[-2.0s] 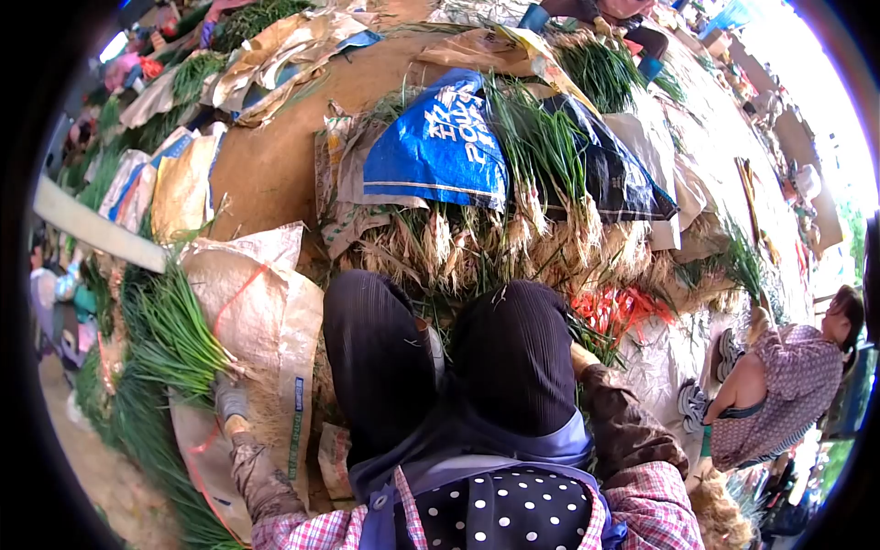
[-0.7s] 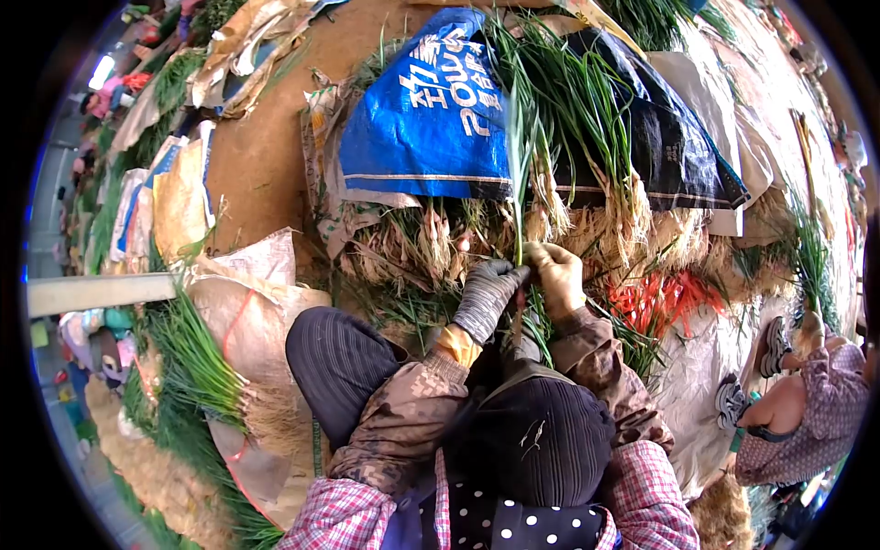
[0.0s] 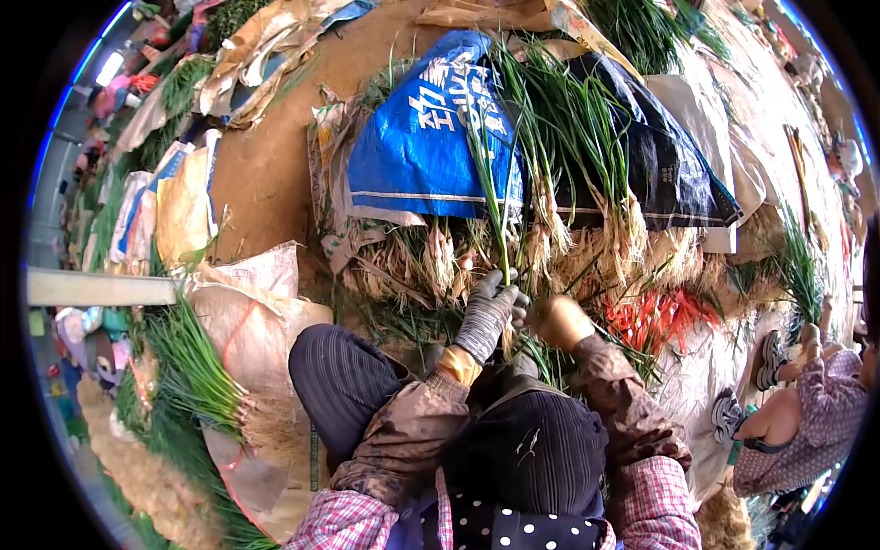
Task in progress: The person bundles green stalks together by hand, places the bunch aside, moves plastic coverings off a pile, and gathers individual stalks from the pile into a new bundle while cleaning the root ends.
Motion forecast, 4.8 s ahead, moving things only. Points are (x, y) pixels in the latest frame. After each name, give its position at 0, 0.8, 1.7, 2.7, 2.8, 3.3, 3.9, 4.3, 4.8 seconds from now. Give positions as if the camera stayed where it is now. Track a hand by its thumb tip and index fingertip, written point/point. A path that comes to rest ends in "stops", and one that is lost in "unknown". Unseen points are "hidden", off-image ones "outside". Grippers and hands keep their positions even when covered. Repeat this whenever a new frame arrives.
bunch of green onions: (498, 227) (515, 227) (514, 229) (472, 219) (470, 227) (475, 225) (468, 218) (469, 218) (487, 227)
left hand: (519, 286)/(517, 275) (532, 289)/(533, 300) (528, 293)/(523, 301) (513, 279)/(508, 274) (512, 279)/(501, 284) (514, 279)/(503, 287) (503, 270)/(496, 269) (507, 278)/(504, 277) (515, 279)/(507, 279)
right hand: (530, 316)/(539, 316) (547, 260)/(536, 261) (527, 250)/(523, 255) (517, 290)/(523, 289) (515, 292)/(523, 284) (507, 260)/(504, 252) (524, 257)/(528, 264) (531, 178)/(541, 177) (513, 269)/(517, 268)

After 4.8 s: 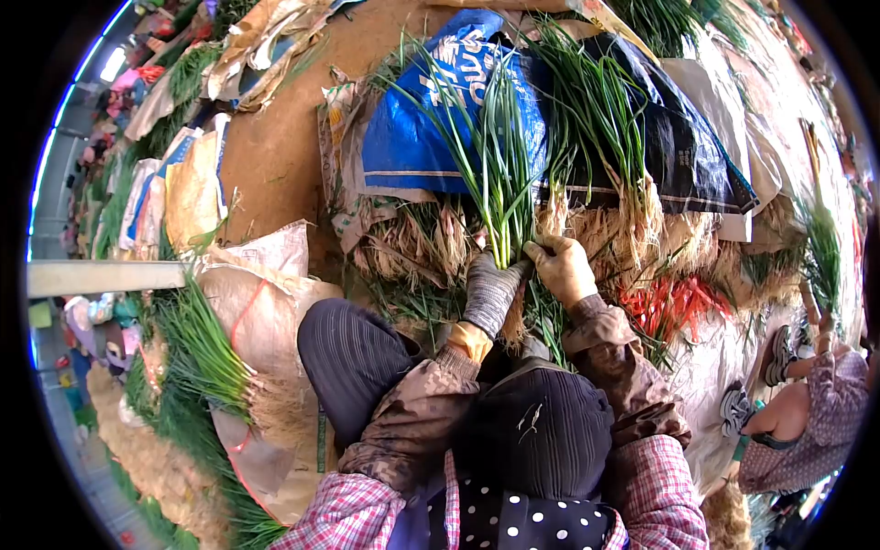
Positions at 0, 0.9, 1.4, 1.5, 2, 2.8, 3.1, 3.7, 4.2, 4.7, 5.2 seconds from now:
bunch of green onions: (500, 203) (495, 211) (498, 207) (500, 209) (503, 208) (486, 203) (500, 211) (475, 193) (463, 206) (461, 210) (477, 215)
left hand: (529, 257)/(521, 257) (519, 258)/(522, 265) (522, 258)/(525, 261) (522, 256)/(524, 257) (531, 263)/(523, 263) (530, 259)/(524, 262) (534, 263)/(524, 270) (512, 247)/(510, 245) (524, 264)/(527, 255) (523, 255)/(519, 251) (532, 263)/(527, 277)
right hand: (527, 247)/(531, 246) (525, 247)/(515, 247) (534, 241)/(524, 235) (537, 235)/(526, 230) (530, 246)/(526, 245) (539, 259)/(546, 259) (563, 241)/(534, 244) (519, 327)/(528, 317) (533, 299)/(533, 296) (547, 238)/(554, 248) (532, 247)/(533, 244)

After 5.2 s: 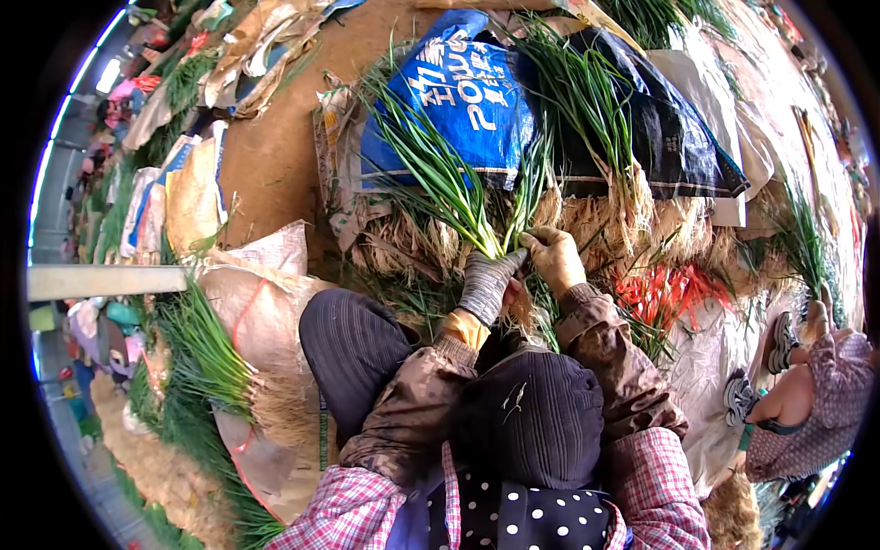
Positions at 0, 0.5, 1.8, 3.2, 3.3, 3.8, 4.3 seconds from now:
bunch of green onions: (467, 206) (478, 207) (469, 201) (486, 205) (492, 206) (503, 208) (505, 207)
left hand: (522, 251)/(518, 265) (525, 254)/(522, 267) (517, 250)/(514, 243) (527, 256)/(524, 250) (530, 251)/(528, 248) (540, 267)/(534, 263) (546, 273)/(536, 271)
right hand: (523, 236)/(524, 234) (529, 221)/(522, 223) (547, 227)/(553, 236) (524, 289)/(527, 291) (531, 279)/(527, 288) (540, 245)/(541, 241) (549, 247)/(546, 245)

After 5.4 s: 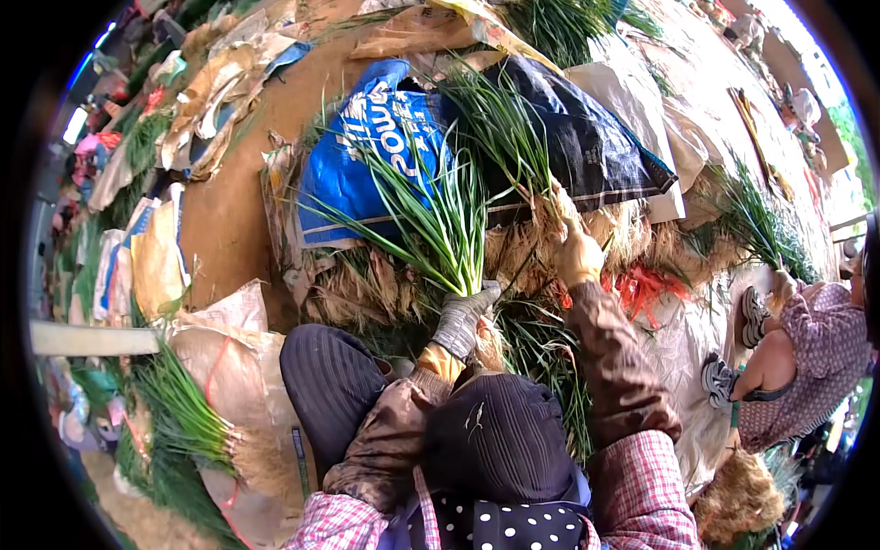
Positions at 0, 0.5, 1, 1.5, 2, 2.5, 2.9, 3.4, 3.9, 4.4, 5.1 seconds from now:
bunch of green onions: (451, 241) (454, 232) (442, 234) (434, 228) (433, 216) (448, 236) (449, 238) (455, 243) (425, 231) (436, 233) (428, 233)
left hand: (499, 291)/(496, 284) (499, 284)/(500, 276) (492, 287)/(490, 285) (487, 283)/(479, 277) (496, 272)/(491, 260) (492, 283)/(495, 284) (495, 287)/(489, 292) (482, 303)/(478, 308) (487, 281)/(482, 276) (494, 282)/(492, 289) (486, 278)/(482, 269)
right hand: (560, 235)/(566, 228) (508, 312)/(504, 297) (502, 299)/(505, 295) (511, 234)/(514, 235) (558, 198)/(573, 194) (507, 322)/(504, 309) (489, 265)/(486, 266) (492, 250)/(488, 255) (507, 330)/(506, 321) (540, 225)/(544, 227) (517, 234)/(524, 233)

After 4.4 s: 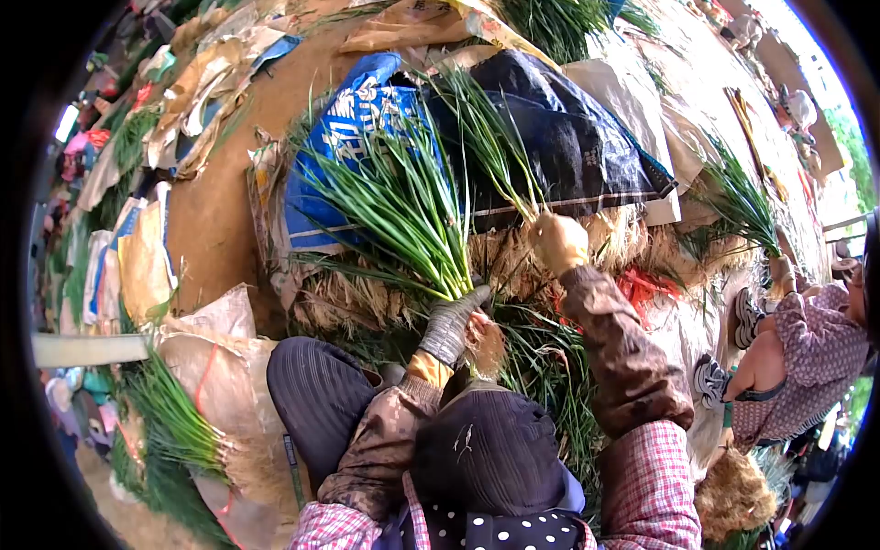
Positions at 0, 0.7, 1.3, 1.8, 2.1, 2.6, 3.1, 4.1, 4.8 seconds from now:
bunch of green onions: (426, 241) (415, 240) (420, 245) (442, 250) (437, 245) (413, 237) (415, 242) (424, 244) (352, 295)
left hand: (487, 292)/(484, 298) (479, 288)/(474, 278) (478, 293)/(473, 293) (492, 297)/(486, 305) (490, 298)/(486, 297) (478, 288)/(475, 278) (472, 286)/(470, 276) (476, 289)/(482, 283) (405, 299)/(419, 275)
right hand: (534, 230)/(539, 233) (510, 240)/(517, 239) (488, 348)/(488, 342) (480, 268)/(481, 267) (493, 312)/(500, 310) (522, 222)/(525, 221) (514, 232)/(521, 235) (493, 340)/(496, 317) (534, 329)/(535, 318)

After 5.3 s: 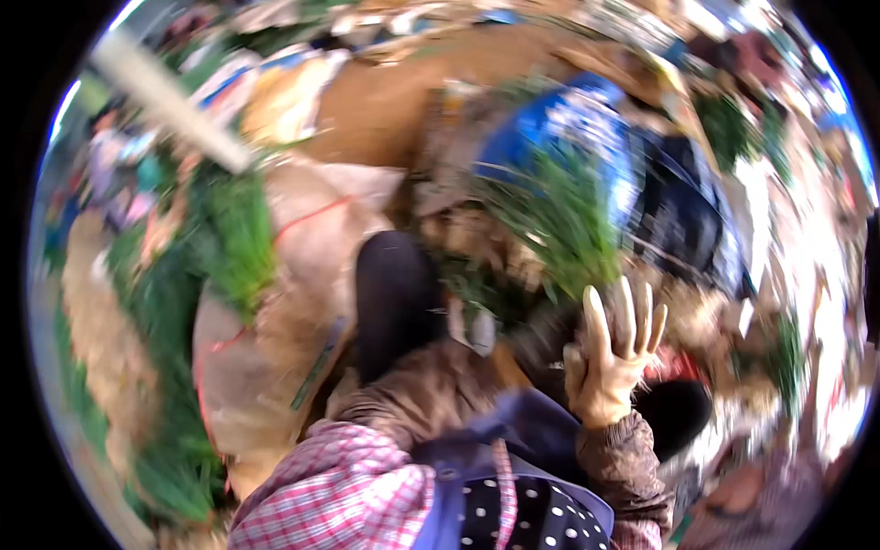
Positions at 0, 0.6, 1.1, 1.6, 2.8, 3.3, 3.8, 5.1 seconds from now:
bunch of green onions: (575, 247) (215, 246) (254, 249) (253, 233) (332, 253) stops
blue and black plastic sack: (622, 186) (622, 186) (622, 186) (622, 186) (649, 187) (566, 97) (434, 116) (554, 164)
left hand: (587, 306)/(605, 293) (325, 239)/(340, 209) (281, 269)/(285, 264) (249, 262)/(236, 262) (577, 167)/(577, 164) outside (378, 110)/(381, 109) (604, 195)/(607, 186)
right hand: (572, 342)/(591, 296) (490, 354)/(489, 368) (490, 361)/(484, 352) (516, 378)/(515, 361) (680, 302)/(683, 291) (678, 302)/(680, 300) (670, 299)/(671, 288) (561, 406)/(563, 405)

